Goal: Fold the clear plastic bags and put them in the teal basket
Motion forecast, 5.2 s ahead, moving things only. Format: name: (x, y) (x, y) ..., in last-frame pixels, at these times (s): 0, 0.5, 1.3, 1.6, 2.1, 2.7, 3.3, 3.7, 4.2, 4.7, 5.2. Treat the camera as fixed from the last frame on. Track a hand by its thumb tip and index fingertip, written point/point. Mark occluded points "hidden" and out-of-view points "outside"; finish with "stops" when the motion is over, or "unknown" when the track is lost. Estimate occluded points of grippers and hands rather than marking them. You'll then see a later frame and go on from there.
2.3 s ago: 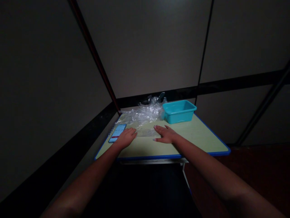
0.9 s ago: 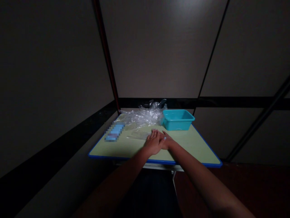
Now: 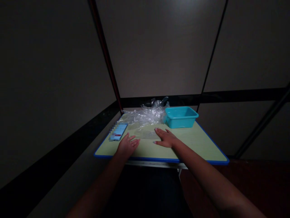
left hand: (129, 133)/(135, 135) (134, 131)/(137, 131) (128, 131)/(131, 130) (133, 130)/(134, 127) (171, 128)/(165, 126) (164, 134)/(155, 129) (146, 136)/(139, 129) (172, 134)/(165, 128) (152, 134)/(149, 129) (148, 133)/(146, 125) (144, 133)/(143, 128)

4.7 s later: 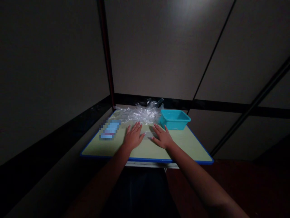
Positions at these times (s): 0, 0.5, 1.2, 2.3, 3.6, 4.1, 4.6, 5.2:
clear plastic bag: (146, 134) (144, 133) (147, 135) (147, 135) (143, 133) stops
left hand: (144, 133)/(142, 125) (139, 133)/(138, 128) (143, 133)/(139, 124) (143, 139)/(142, 133) (139, 127)/(137, 125) (136, 129)/(135, 128) (137, 129)/(136, 129) (135, 130)/(135, 131)
right hand: (152, 138)/(152, 126) (141, 133)/(143, 127) unknown

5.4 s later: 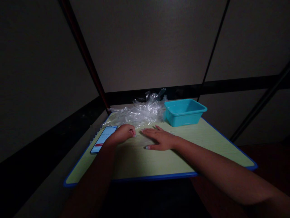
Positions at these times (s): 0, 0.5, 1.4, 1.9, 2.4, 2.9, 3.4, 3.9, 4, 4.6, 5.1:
clear plastic bag: (142, 139) (141, 138) (144, 137) (143, 137) (143, 138) (143, 138) (145, 139) (142, 139) (143, 139) (151, 135) (149, 138)
left hand: (134, 135)/(134, 137) (135, 121)/(134, 126) (136, 119)/(146, 119) (139, 120)/(146, 119) (153, 129)/(154, 124) (154, 134)/(150, 127) (151, 139)/(148, 129) (136, 143)/(137, 133) (136, 142)/(136, 132) (139, 127)/(135, 131) (146, 139)/(138, 138)

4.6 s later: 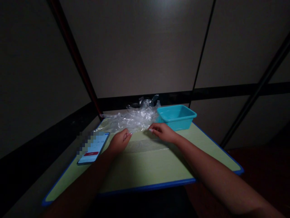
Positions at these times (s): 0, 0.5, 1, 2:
left hand: (131, 134)/(127, 138) (138, 147)/(130, 145) (137, 152)/(130, 147) (137, 152)/(131, 146)
right hand: (150, 130)/(149, 132) (142, 141)/(140, 142) (141, 172)/(133, 150) (165, 164)/(162, 145)

